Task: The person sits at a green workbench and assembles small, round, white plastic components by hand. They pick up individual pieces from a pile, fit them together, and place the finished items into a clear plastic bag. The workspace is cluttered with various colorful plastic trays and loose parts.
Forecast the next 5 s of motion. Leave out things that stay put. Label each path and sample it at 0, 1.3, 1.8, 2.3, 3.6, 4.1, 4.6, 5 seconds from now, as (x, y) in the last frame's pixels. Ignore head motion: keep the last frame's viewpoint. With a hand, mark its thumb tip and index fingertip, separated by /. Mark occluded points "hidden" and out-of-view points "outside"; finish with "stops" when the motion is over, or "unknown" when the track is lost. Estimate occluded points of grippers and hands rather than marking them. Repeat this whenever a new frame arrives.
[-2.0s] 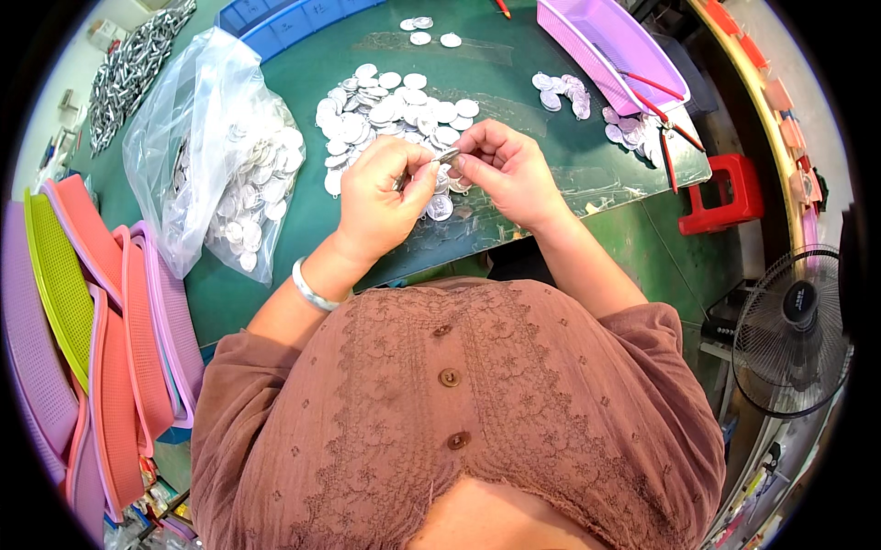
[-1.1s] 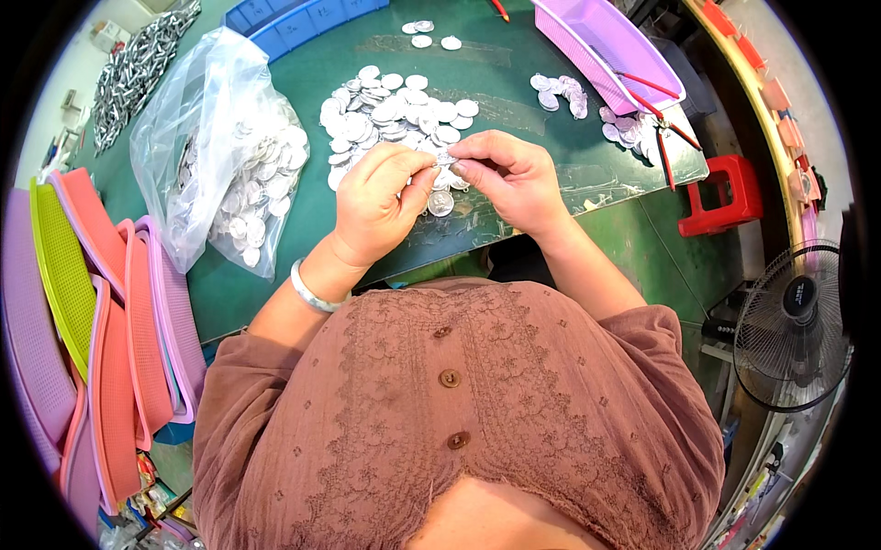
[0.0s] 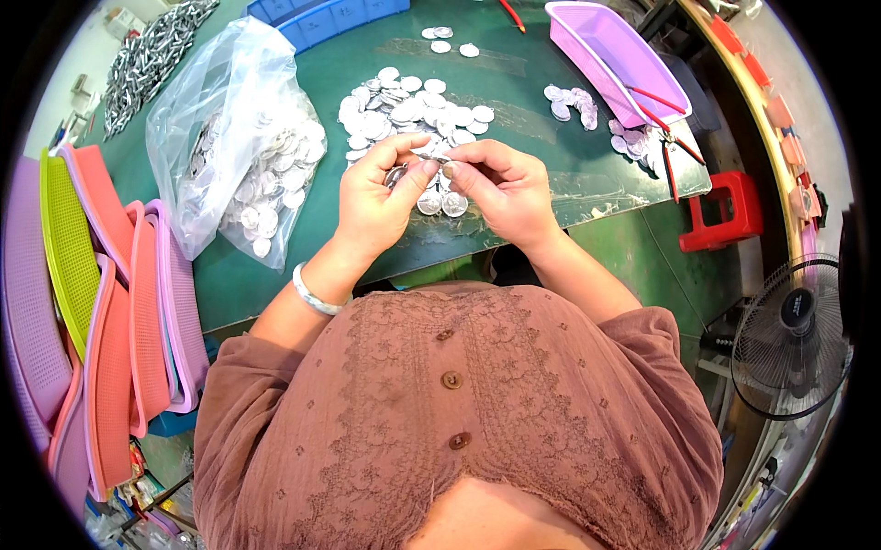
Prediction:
round white and silver disc: (438, 159) (434, 165) (425, 177) (420, 187) hidden hidden hidden hidden
round white and silver disc: (483, 114) (483, 114) (483, 114) (482, 115) (444, 142) (438, 142) (433, 153) (434, 156)
small stack of white discs: (395, 176) (391, 178) (409, 201) (409, 202) (421, 185) hidden hidden hidden
left hand: (430, 164)/(430, 149) (427, 162)/(435, 173) (424, 169)/(426, 179) (418, 174)/(429, 172) (430, 149)/(436, 146) (427, 154)/(434, 151) (430, 153)/(441, 147) (431, 158)/(445, 148)
right hand: (453, 171)/(451, 160) (448, 176)/(446, 157) (472, 157)/(471, 153) (490, 126)/(486, 105) (461, 155)/(459, 142) (455, 159)/(455, 148) (448, 173)/(445, 157) (444, 181)/(443, 166)

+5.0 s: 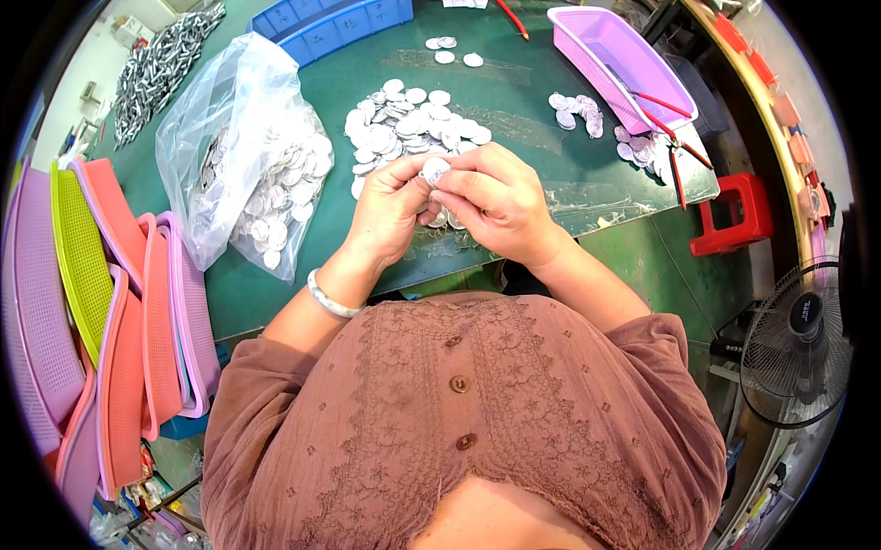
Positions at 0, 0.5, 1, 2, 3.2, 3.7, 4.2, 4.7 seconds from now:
round white and silver disc: hidden hidden hidden hidden (458, 217) (458, 217) (460, 206) (413, 186)
left hand: (435, 173)/(449, 162) (435, 179)/(450, 174) (425, 173)/(439, 184) (421, 162)/(449, 178) (248, 162)/(253, 146) (414, 214)/(418, 195) (450, 213)/(456, 203) (412, 193)/(415, 178)
right hand: (447, 196)/(446, 181) (444, 196)/(453, 170) (451, 189)/(458, 147) (445, 203)/(448, 159) unknown

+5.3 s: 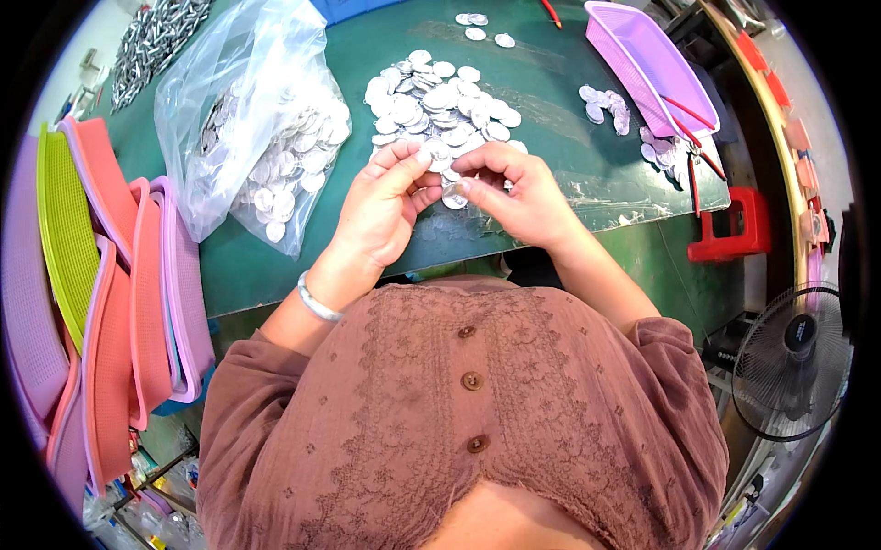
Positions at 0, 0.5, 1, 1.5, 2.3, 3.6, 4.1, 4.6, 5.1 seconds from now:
round white and silver disc: (453, 172) (464, 155) (464, 162) (454, 174) (443, 166) hidden hidden hidden hidden
round white and silver disc: hidden hidden hidden (483, 186) (481, 186) (469, 168) (469, 164) stops
left hand: (419, 157)/(423, 151) (438, 169)/(450, 160) (439, 170)/(451, 165) (445, 175)/(453, 168) (439, 171)/(449, 163) (463, 179)/(460, 168) (443, 165)/(453, 158) (444, 163)/(455, 157) (448, 163)/(457, 150)
right hand: (467, 185)/(463, 173) (487, 156)/(480, 159) (484, 165)/(477, 164) (488, 168)/(486, 162) (488, 180)/(490, 158) (482, 176)/(483, 167) (489, 168)/(486, 168) (492, 162)/(489, 163) (484, 173)/(487, 163)

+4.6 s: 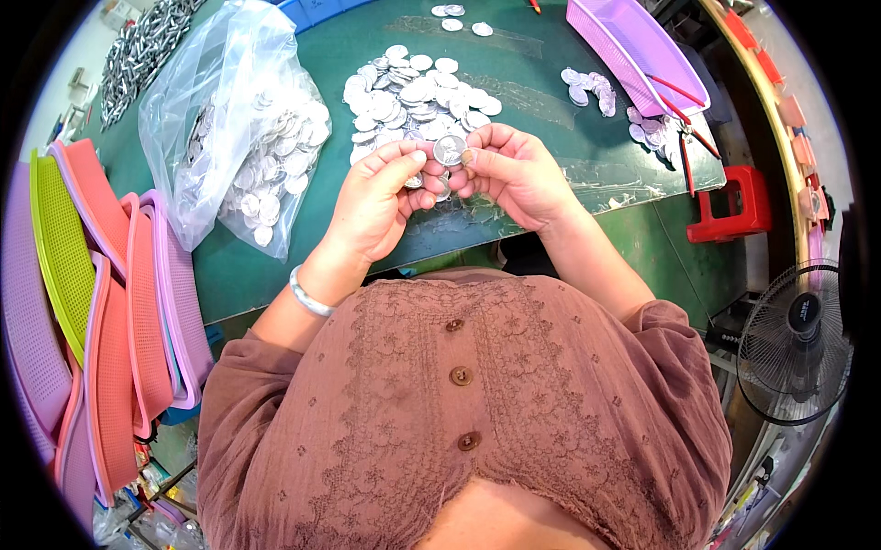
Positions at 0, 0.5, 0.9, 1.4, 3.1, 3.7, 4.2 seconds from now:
round white and silver disc: (450, 150) (444, 151) (443, 154) (446, 155) (410, 173) hidden hidden
round white and silver disc: hidden hidden hidden hidden (485, 169) (453, 155) (450, 156)
left hand: (421, 155)/(432, 149) (425, 155)/(434, 142) (427, 160)/(433, 144) (433, 164)/(437, 147) (413, 174)/(428, 149) (438, 163)/(443, 158) (439, 162)/(445, 155)
right hand: (470, 152)/(468, 153) (463, 163)/(464, 153) (464, 166)/(467, 155) (467, 166)/(468, 156) (473, 181)/(481, 162) (470, 171)/(471, 148) (469, 170)/(470, 159)

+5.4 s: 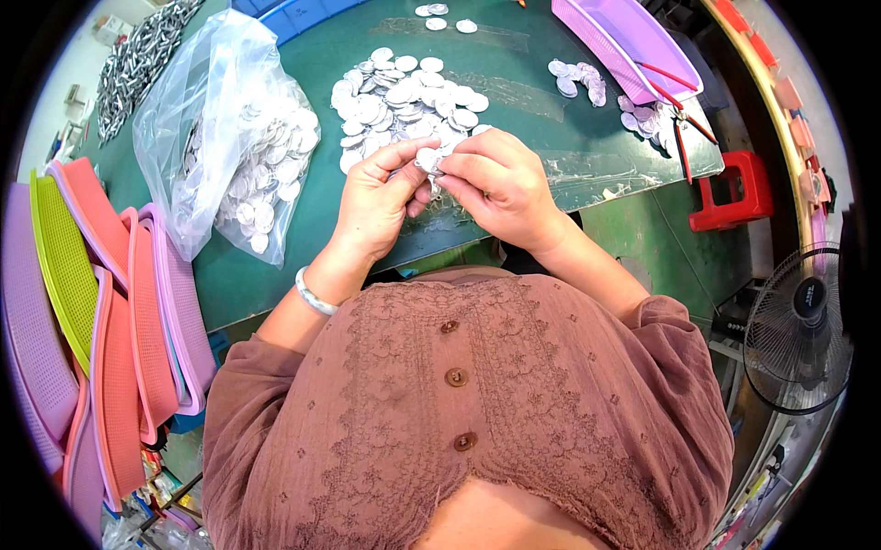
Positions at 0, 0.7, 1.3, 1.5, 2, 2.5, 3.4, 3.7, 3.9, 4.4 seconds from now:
round white and silver disc: (429, 159) (412, 180) hidden hidden hidden hidden hidden hidden hidden hidden
round white and silver disc: hidden (476, 162) (478, 167) (476, 169) (488, 172) (463, 159) (447, 154) stops
small stack of white discs: hidden (408, 196) hidden hidden hidden (405, 180) (393, 173) (391, 173) (390, 174) hidden
left hand: (423, 164)/(436, 145) (423, 170)/(434, 159) (437, 182)/(444, 174) (437, 187)/(444, 179) (437, 192)/(445, 185) (445, 176)/(446, 169) (428, 165)/(428, 162) stops
right hand: (450, 178)/(453, 168) (483, 169)/(482, 147) (486, 171)/(477, 153) (487, 173)/(478, 157) (492, 175)/(486, 160) (473, 153)/(467, 146) (466, 166)/(455, 152) (467, 166)/(456, 152) (467, 167)/(454, 151) (475, 159)/(464, 142)

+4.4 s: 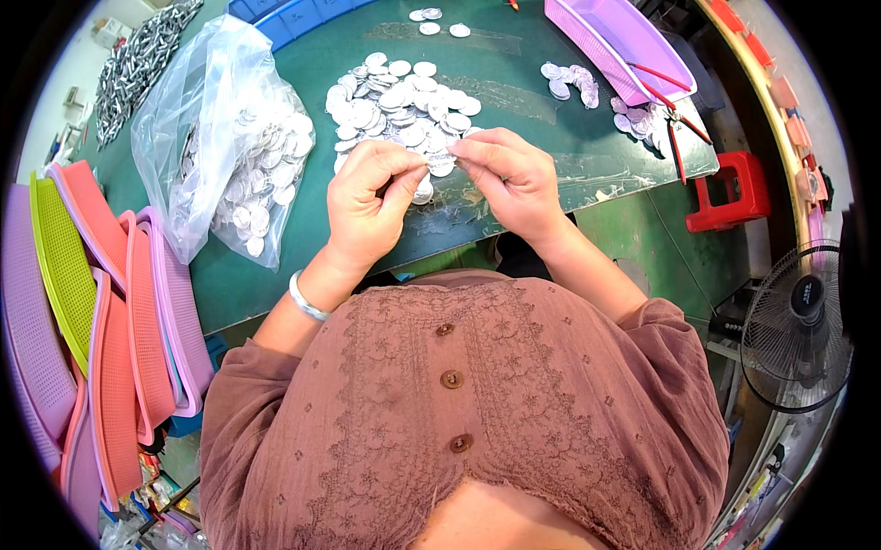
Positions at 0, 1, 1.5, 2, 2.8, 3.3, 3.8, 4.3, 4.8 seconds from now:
round white and silver disc: hidden hidden hidden hidden (475, 148) (453, 161) stops
small stack of white discs: hidden hidden hidden hidden (402, 197) (421, 199) (421, 202) (420, 196) (416, 193)
left hand: (420, 171)/(422, 163) (414, 163)/(416, 156) (417, 162)/(420, 164) (418, 162)/(422, 164) (412, 163)/(424, 162) (436, 154)/(455, 170) (439, 161)/(439, 165) (437, 160)/(439, 161) (428, 152)/(432, 158)
right hand: (467, 162)/(455, 146) (455, 174)/(446, 159) (456, 175)/(439, 150) (461, 166)/(448, 152) (484, 144)/(483, 130) (469, 152)/(456, 155) (469, 161)/(456, 155) (469, 159)/(461, 161) (472, 153)/(462, 159)

